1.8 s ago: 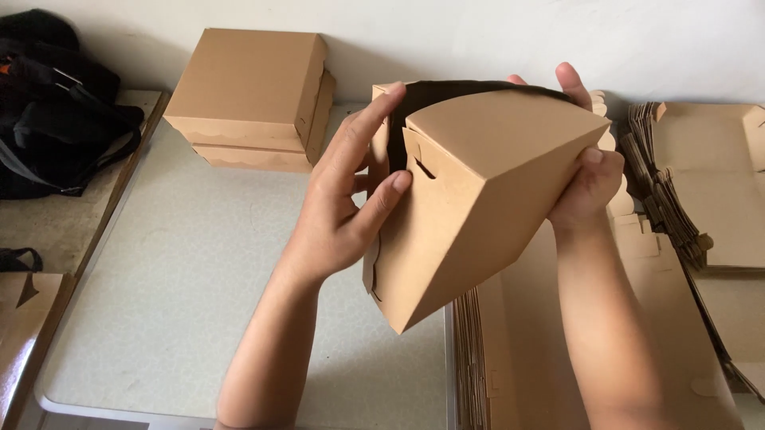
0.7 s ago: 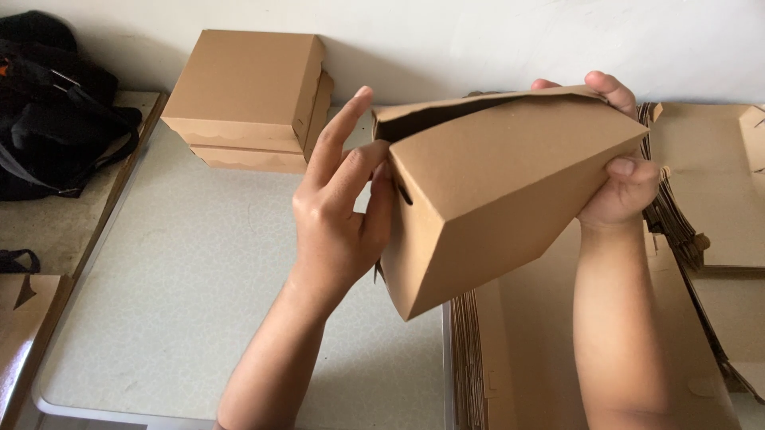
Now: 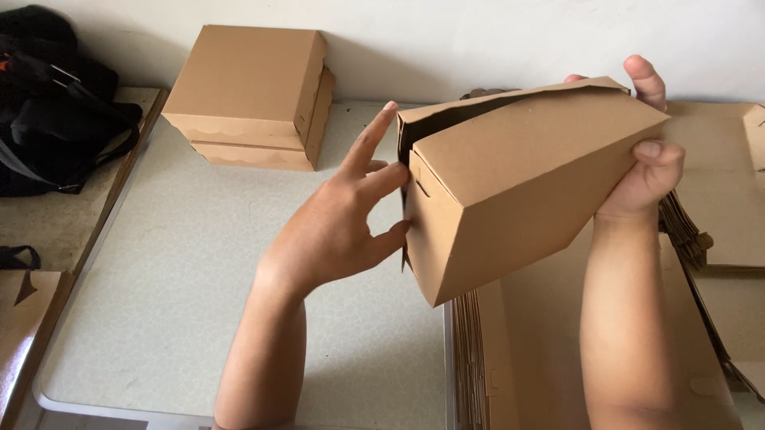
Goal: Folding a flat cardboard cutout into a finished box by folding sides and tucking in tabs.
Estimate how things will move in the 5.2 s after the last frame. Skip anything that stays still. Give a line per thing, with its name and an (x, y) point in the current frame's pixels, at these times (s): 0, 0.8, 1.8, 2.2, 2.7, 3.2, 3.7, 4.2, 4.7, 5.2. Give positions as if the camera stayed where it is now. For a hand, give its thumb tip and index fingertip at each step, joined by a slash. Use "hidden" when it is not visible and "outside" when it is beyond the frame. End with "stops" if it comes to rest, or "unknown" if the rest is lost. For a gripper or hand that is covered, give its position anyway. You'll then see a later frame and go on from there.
brown cardboard box with scalloped lid: (520, 182) (515, 170) (500, 167) (469, 165) (429, 186) (421, 221) (396, 196) (395, 193) (399, 189) (394, 184)
left hand: (405, 223)/(395, 211) (387, 187)/(398, 156) (364, 161)/(362, 101) (360, 159)/(345, 86) (364, 233)/(344, 181) (373, 267)/(370, 231) (393, 250)/(388, 243) (394, 244)/(396, 246) (349, 232)/(349, 222) (325, 213)/(319, 176)
right hand: (639, 143)/(635, 64) (642, 157)/(626, 82) (618, 193)/(655, 91) (590, 183)/(613, 84) (486, 226)/(516, 168) (460, 278)/(470, 259) (422, 276)/(419, 245) (408, 247)/(406, 252) (437, 244)/(438, 243) (468, 224)/(449, 186)

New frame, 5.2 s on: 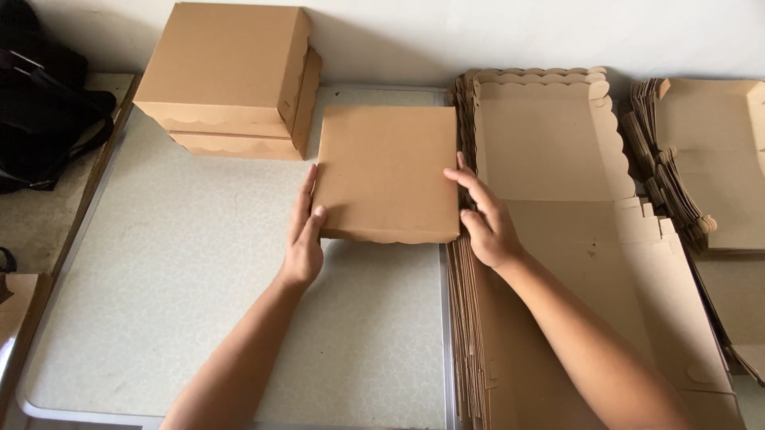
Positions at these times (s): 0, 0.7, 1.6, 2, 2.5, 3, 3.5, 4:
brown cardboard box with scalloped lid: (387, 173) (368, 177) (378, 159) (381, 167) (425, 179) (429, 177) (417, 220) (407, 179)
left hand: (315, 206)/(308, 167) (399, 285)/(399, 258) (382, 268)/(324, 204) (375, 280)/(317, 209) (389, 265)/(366, 220) (378, 237)/(373, 208) (329, 240)/(321, 184) (307, 214)/(324, 182)
right hand: (465, 214)/(445, 174) (427, 245)/(420, 179) (405, 247)/(412, 207) (397, 256)/(400, 219) (432, 232)/(401, 223) (425, 232)/(403, 226) (474, 227)/(547, 157) (473, 201)/(512, 185)

